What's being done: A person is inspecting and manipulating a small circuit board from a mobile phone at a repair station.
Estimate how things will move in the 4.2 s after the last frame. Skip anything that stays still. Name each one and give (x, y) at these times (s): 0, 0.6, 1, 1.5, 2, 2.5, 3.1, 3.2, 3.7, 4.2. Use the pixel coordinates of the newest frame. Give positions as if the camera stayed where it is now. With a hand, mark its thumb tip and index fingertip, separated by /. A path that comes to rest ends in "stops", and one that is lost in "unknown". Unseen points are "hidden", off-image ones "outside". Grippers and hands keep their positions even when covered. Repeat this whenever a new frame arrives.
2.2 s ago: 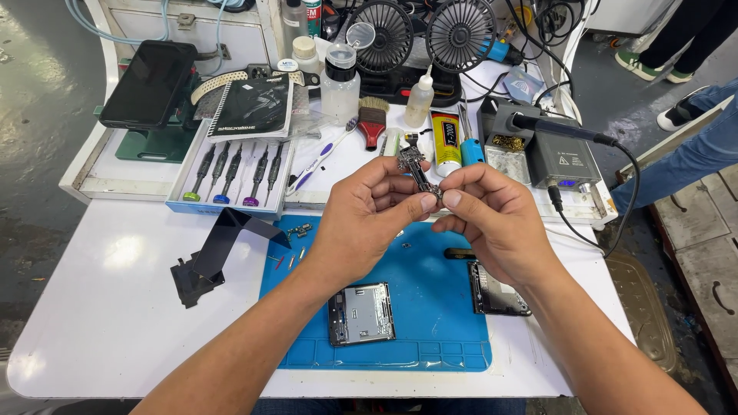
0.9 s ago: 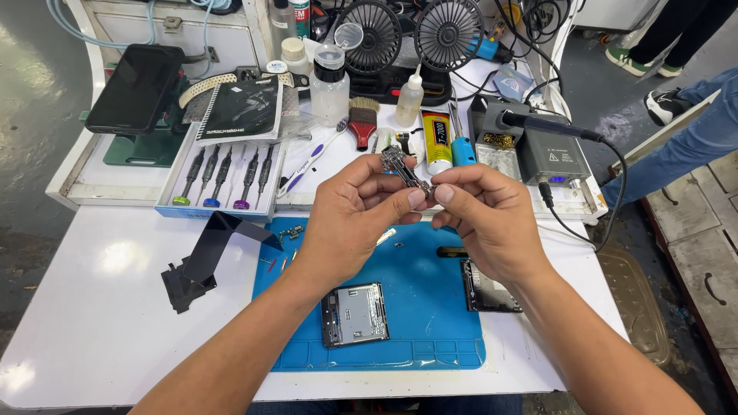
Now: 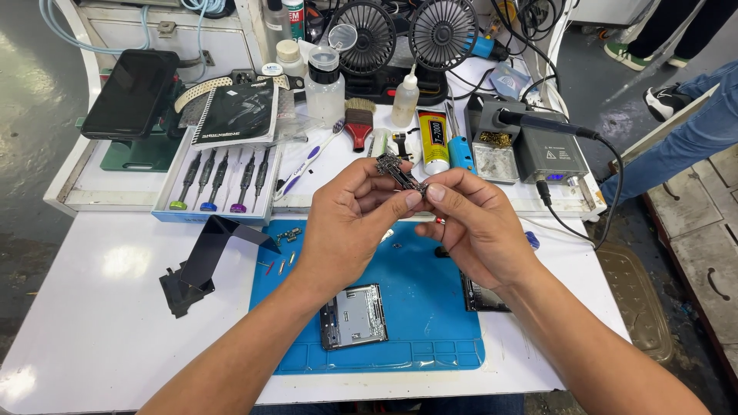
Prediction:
right hand: (433, 192)/(428, 190) (435, 193)/(428, 189) (435, 193)/(427, 191) (442, 180)/(436, 184) (436, 193)/(436, 175) (432, 202)/(432, 183) (441, 190)/(435, 180) (446, 185)/(440, 178) (432, 204)/(437, 188) (429, 209)/(434, 194)

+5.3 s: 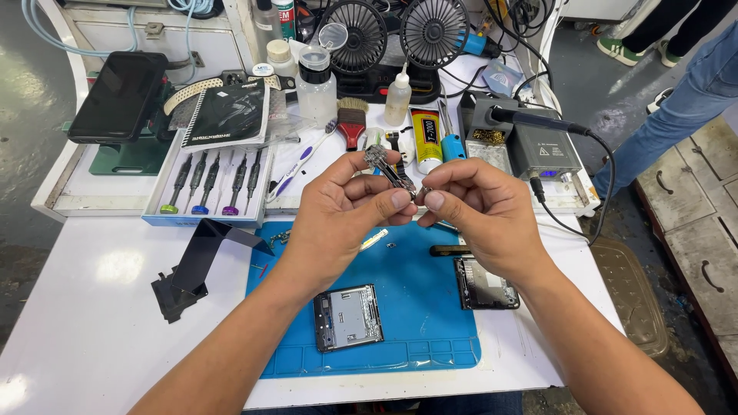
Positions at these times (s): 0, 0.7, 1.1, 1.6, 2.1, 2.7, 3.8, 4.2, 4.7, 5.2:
left hand: (402, 195)/(395, 158) (400, 196)/(403, 155) (405, 198)/(402, 146) (406, 200)/(404, 150) (406, 198)/(394, 136) (408, 203)/(396, 141) (406, 200)/(394, 144) (405, 199)/(392, 147) (405, 197)/(400, 184) (404, 199)/(395, 181)
right hand: (430, 200)/(428, 184) (430, 206)/(430, 188) (425, 209)/(427, 189) (436, 193)/(431, 186) (431, 199)/(427, 179) (430, 203)/(428, 190) (421, 203)/(424, 192) (424, 201)/(422, 185) (427, 198)/(425, 189) (425, 192)/(419, 197)

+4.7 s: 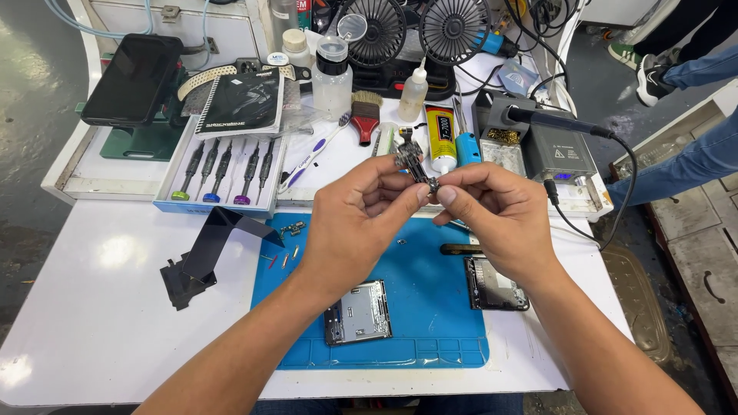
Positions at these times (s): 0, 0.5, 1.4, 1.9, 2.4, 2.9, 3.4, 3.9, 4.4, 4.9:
right hand: (444, 195)/(441, 186) (442, 188)/(435, 194) (434, 192)/(432, 188) (429, 196)/(429, 187) (433, 196)/(430, 197) (444, 190)/(438, 189) (438, 191)/(435, 189) (440, 190)/(447, 190) (433, 193)/(441, 185) (429, 194)/(436, 188)

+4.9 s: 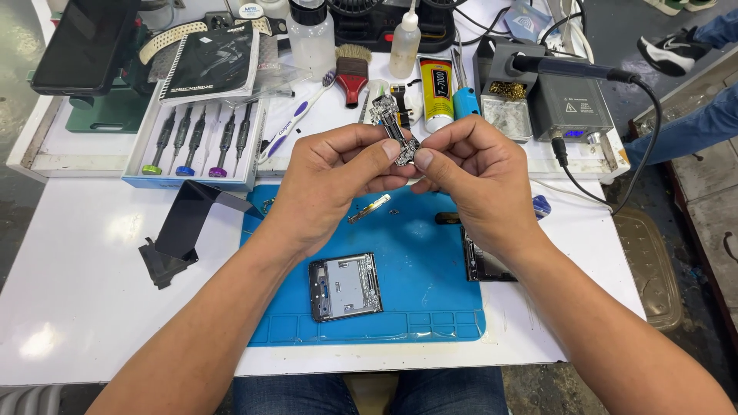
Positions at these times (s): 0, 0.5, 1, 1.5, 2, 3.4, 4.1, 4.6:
right hand: (418, 157)/(426, 150) (415, 156)/(424, 150) (416, 157)/(424, 152) (415, 159)/(424, 151) (421, 152)/(419, 139) (424, 150)/(429, 134) (423, 155)/(421, 136) (422, 157)/(420, 142)

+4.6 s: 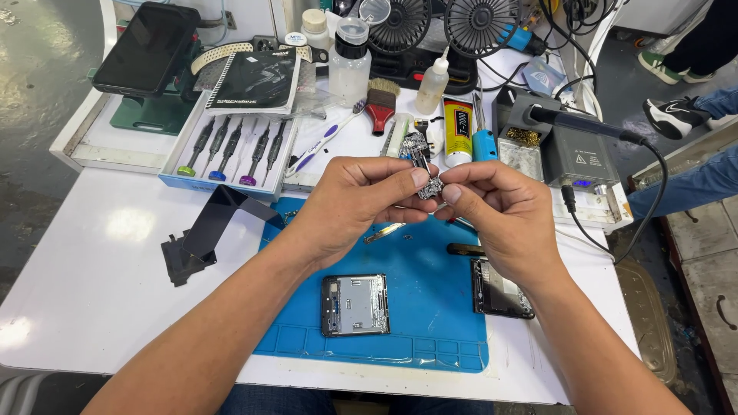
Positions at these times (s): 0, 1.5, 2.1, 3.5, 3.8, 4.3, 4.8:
small narrow phone circuit board: (422, 166) (421, 167) (423, 172) (412, 169) (409, 157) (397, 149) (398, 147)
left hand: (424, 178)/(436, 178) (434, 195)/(440, 178) (437, 195)/(439, 180) (435, 192)/(435, 172) (429, 190)/(425, 151) (411, 166)/(409, 140) (408, 162)/(410, 138)
right hand: (448, 191)/(446, 176) (446, 194)/(450, 171) (450, 195)/(452, 173) (454, 192)/(455, 168) (458, 184)/(459, 161) (429, 243)/(418, 240) (416, 242)/(410, 233)

